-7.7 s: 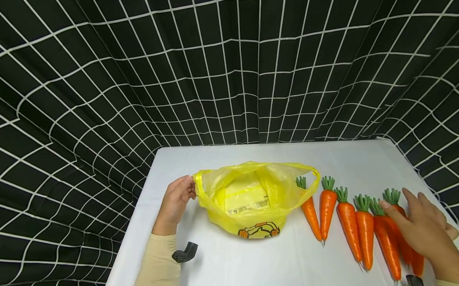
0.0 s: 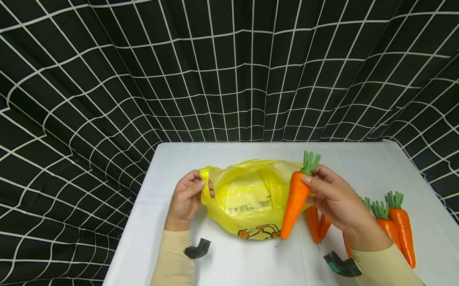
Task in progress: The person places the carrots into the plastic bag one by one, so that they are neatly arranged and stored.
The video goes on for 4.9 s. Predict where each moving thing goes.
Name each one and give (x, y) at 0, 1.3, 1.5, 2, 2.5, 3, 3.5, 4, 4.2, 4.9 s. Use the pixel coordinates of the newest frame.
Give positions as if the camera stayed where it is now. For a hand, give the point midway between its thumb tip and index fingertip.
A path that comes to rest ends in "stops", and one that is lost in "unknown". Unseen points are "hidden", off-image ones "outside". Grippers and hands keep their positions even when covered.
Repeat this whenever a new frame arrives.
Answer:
orange toy carrot: (297, 199) (268, 182) (263, 181) (252, 183) (245, 188) (241, 190) (238, 194) (238, 197) (237, 198) (229, 204)
right hand: (305, 175) (282, 164) (278, 163) (263, 166) (251, 171) (245, 173) (241, 178) (240, 183) (240, 184) (245, 177)

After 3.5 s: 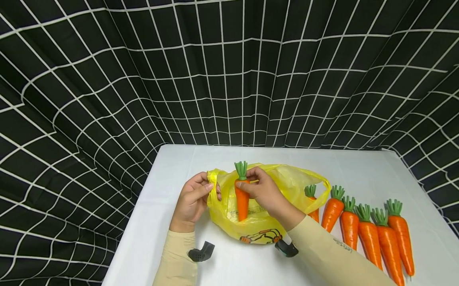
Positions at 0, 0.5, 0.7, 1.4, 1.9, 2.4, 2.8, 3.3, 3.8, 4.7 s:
orange toy carrot: (242, 195) (242, 198) (241, 200) (233, 206) stops
right hand: (245, 180) (244, 185) (243, 187) (249, 179) (255, 174) (263, 172) (275, 169) (289, 165) (306, 166) (341, 172)

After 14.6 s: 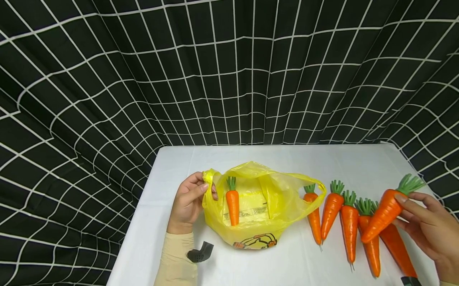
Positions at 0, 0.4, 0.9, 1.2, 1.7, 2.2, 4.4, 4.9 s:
orange toy carrot: (384, 212) (381, 210) (372, 206) (365, 204) (358, 205) (351, 206) (332, 198) (323, 195)
right hand: (406, 194) (402, 193) (391, 189) (385, 186) (378, 186) (370, 185) (350, 177) (340, 175)

